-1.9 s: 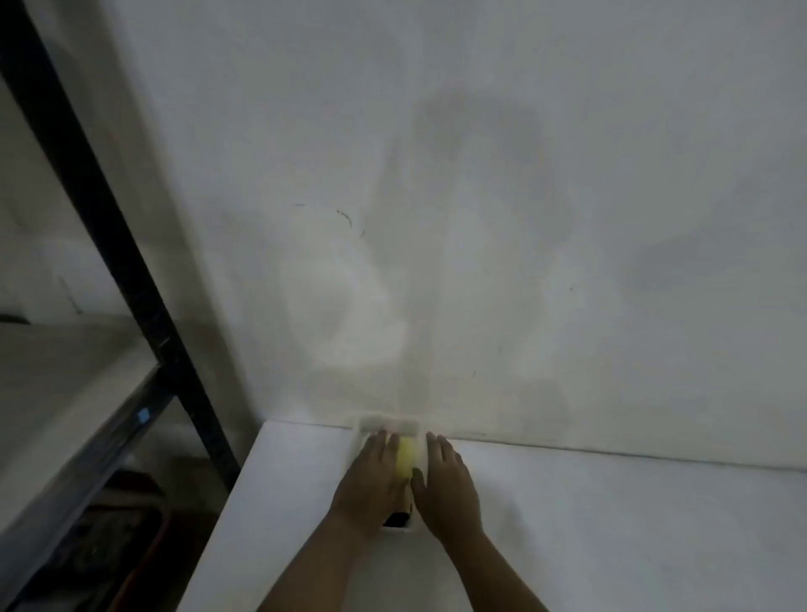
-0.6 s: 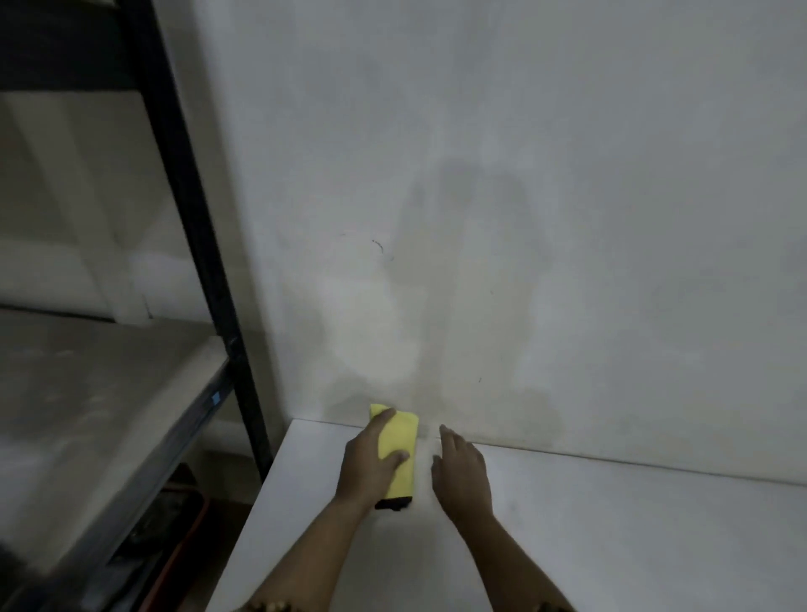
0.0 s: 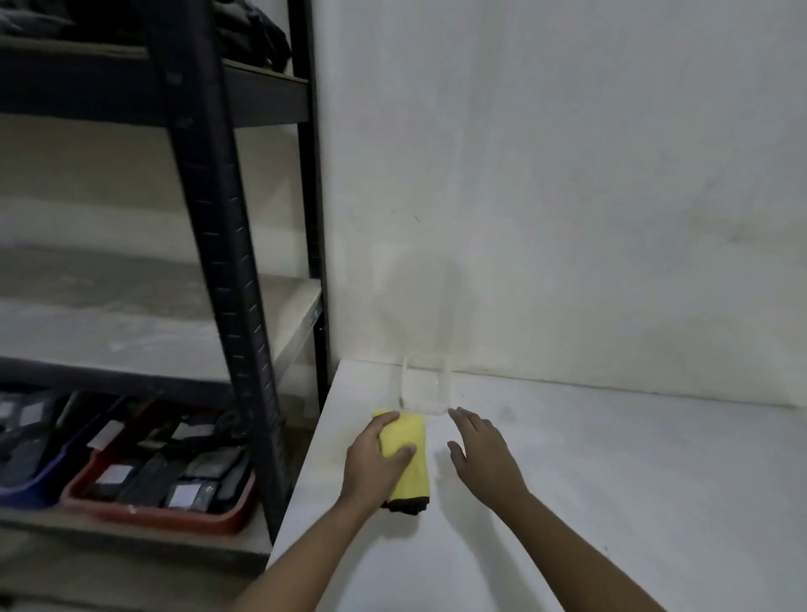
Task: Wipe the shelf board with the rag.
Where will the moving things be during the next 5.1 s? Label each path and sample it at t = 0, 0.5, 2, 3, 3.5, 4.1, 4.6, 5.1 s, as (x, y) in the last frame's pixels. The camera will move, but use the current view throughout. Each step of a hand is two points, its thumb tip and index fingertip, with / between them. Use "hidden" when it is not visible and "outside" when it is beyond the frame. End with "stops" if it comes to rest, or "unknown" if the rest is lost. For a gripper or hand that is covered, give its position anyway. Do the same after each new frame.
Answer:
yellow rag with black edging: (406, 462) outside outside outside outside outside outside outside
left hand: (413, 444)/(400, 412) outside/(103, 606) outside outside outside outside outside outside
right hand: (454, 442)/(453, 410) (256, 560)/(258, 508) outside outside outside outside outside outside

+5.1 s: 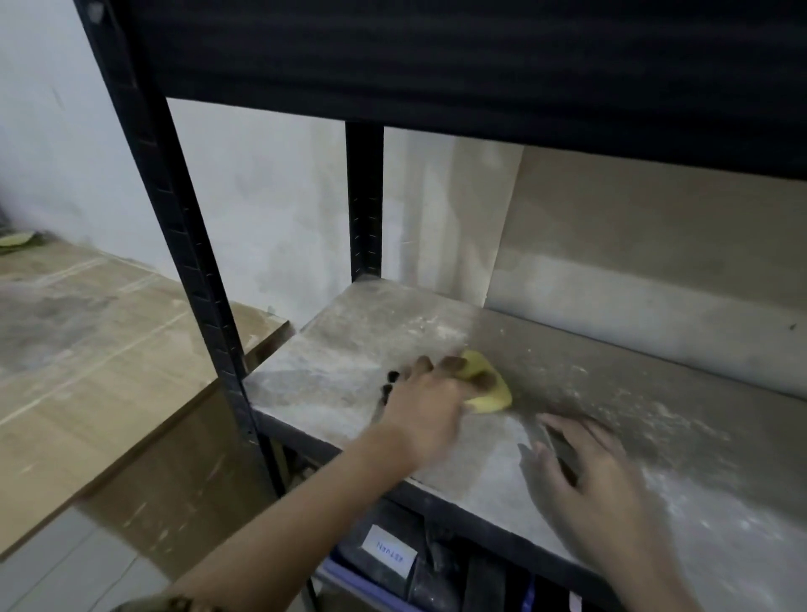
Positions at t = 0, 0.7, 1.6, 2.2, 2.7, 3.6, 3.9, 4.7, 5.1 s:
yellow rag with black edging: (469, 384) (449, 321) (451, 296) (517, 408) (535, 476) (470, 392) (377, 379) (466, 403) (584, 462)
left hand: (451, 396)/(486, 376) (433, 327)/(452, 304) (448, 300)/(459, 280) (500, 388)/(536, 378) (510, 477)/(568, 456) (453, 389)/(457, 355) (388, 376)/(401, 355) (464, 411)/(470, 398) (573, 407)/(578, 398)
right hand: (532, 441)/(529, 414) (548, 438)/(545, 416) (661, 488)/(678, 481) (665, 488)/(672, 462) (675, 493)/(682, 464) (680, 499)/(682, 480) (772, 539)/(771, 526) (803, 553)/(790, 539) outside/(805, 541)

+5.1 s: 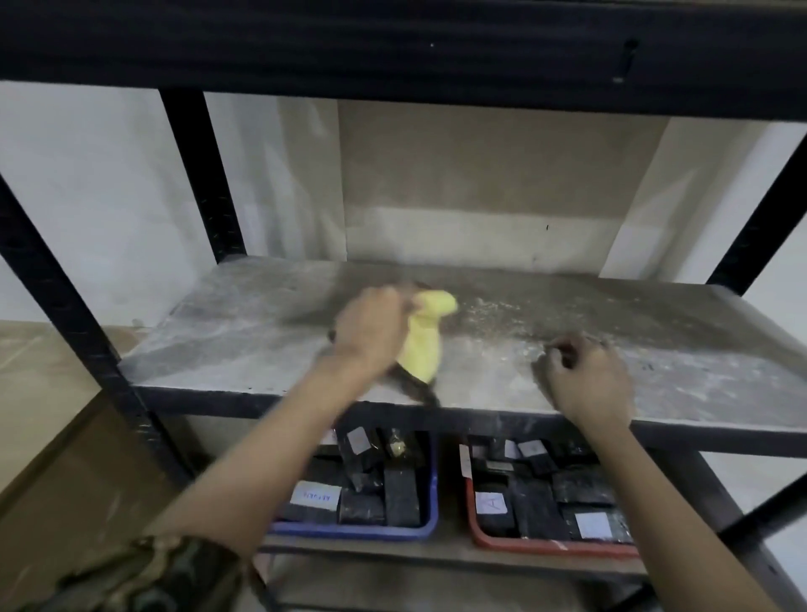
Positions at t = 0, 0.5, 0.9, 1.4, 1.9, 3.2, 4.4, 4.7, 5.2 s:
yellow rag with black edging: (419, 338) (296, 301) (395, 268) (476, 326) (458, 351) (442, 342) (542, 338) (422, 351) (409, 314)
left hand: (401, 300)/(409, 297) (312, 297)/(303, 277) (401, 263)/(398, 262) (483, 324)/(482, 313) (464, 360)/(471, 342) (439, 313)/(429, 322) (352, 347)/(362, 322) (356, 349)/(360, 330) (364, 342)/(363, 323)
right hand: (558, 350)/(553, 347) (558, 350)/(548, 349) (557, 348)/(552, 347) (558, 349)/(552, 348) (559, 348)/(556, 348) (557, 346)/(554, 346) (537, 354)/(535, 330) (432, 362)/(421, 335) (406, 327)/(396, 301)

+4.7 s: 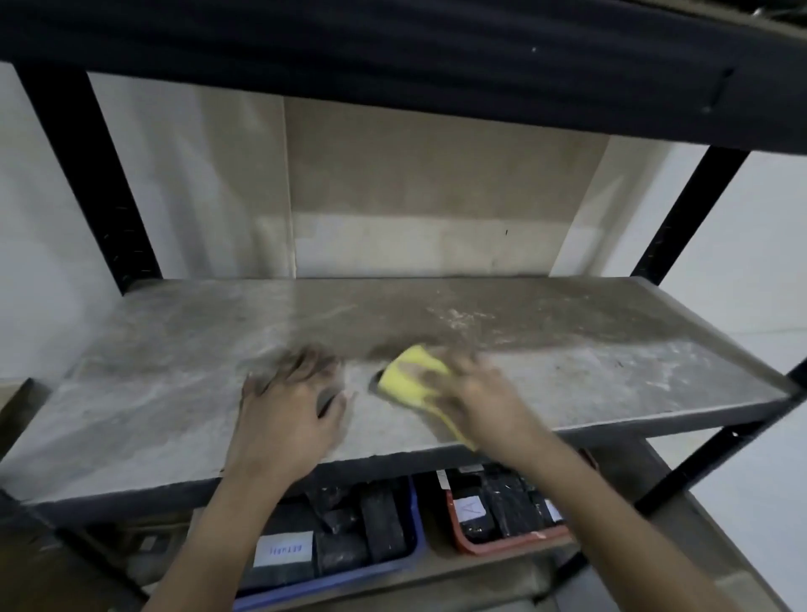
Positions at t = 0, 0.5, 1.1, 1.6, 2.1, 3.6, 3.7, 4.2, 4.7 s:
yellow rag with black edging: (419, 384) (392, 339) (396, 315) (537, 282) (678, 337) (607, 341) (573, 362) (568, 311) (617, 286)
left hand: (348, 393)/(340, 366) (355, 384)/(344, 358) (430, 371)/(413, 345) (429, 372)/(413, 346) (455, 369)/(431, 343) (559, 354)/(549, 330) (544, 347)/(510, 333) (550, 363)/(495, 329) (541, 365)/(492, 325)
right hand: (432, 395)/(415, 365) (391, 355)/(374, 326) (395, 323)/(379, 301) (548, 278)/(538, 263) (665, 319)/(660, 314) (625, 352)/(602, 333) (581, 381)/(550, 360) (569, 323)/(556, 304) (628, 293)/(623, 279)

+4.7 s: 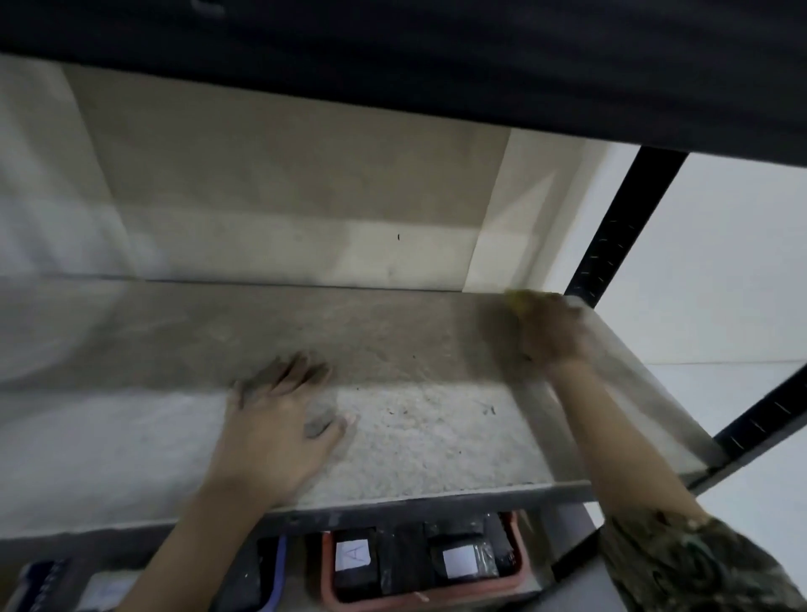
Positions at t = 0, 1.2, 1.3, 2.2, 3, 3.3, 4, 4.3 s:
yellow rag with black edging: (530, 307) (579, 307) (600, 310) (671, 356) (517, 411) (542, 424) (608, 381) (515, 441)
left hand: (347, 413)/(331, 351) (455, 418)/(431, 352) (447, 413)/(431, 352) (445, 412)/(430, 354) (445, 412)/(429, 357) (446, 414)/(429, 357) (447, 413)/(427, 356) (441, 408)/(427, 357)
right hand: (538, 316)/(539, 297) (585, 320)/(580, 303) (626, 333)/(607, 313) (662, 367)/(669, 349) (530, 397)/(520, 370) (541, 411)/(549, 365) (601, 394)/(598, 353) (521, 450)/(504, 416)

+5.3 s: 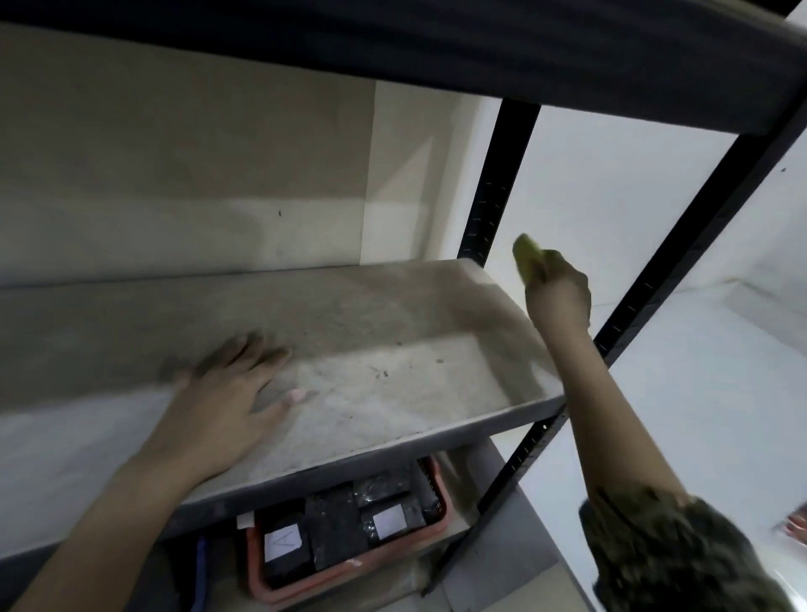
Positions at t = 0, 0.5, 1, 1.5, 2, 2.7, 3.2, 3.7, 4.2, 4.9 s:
yellow rag with black edging: (531, 262) (386, 351) (509, 247) (465, 260) (333, 383) (390, 253) (293, 401) (497, 314) (222, 446) (517, 316)
left hand: (310, 384)/(290, 338) (275, 399)/(268, 341) (267, 396)/(264, 340) (265, 396)/(266, 334) (244, 384)/(263, 341) (243, 384)/(263, 338) (233, 375)/(252, 345) (173, 407)/(191, 353) (102, 424)/(126, 368) (175, 391)/(174, 357)
right hand: (543, 276)/(537, 275) (385, 390)/(378, 367) (511, 227)/(515, 255) (471, 273)/(459, 264) (337, 384)/(320, 373) (386, 252)/(388, 248) (297, 411)/(274, 396) (497, 311)/(498, 304) (212, 477)/(211, 443) (523, 335)/(518, 316)

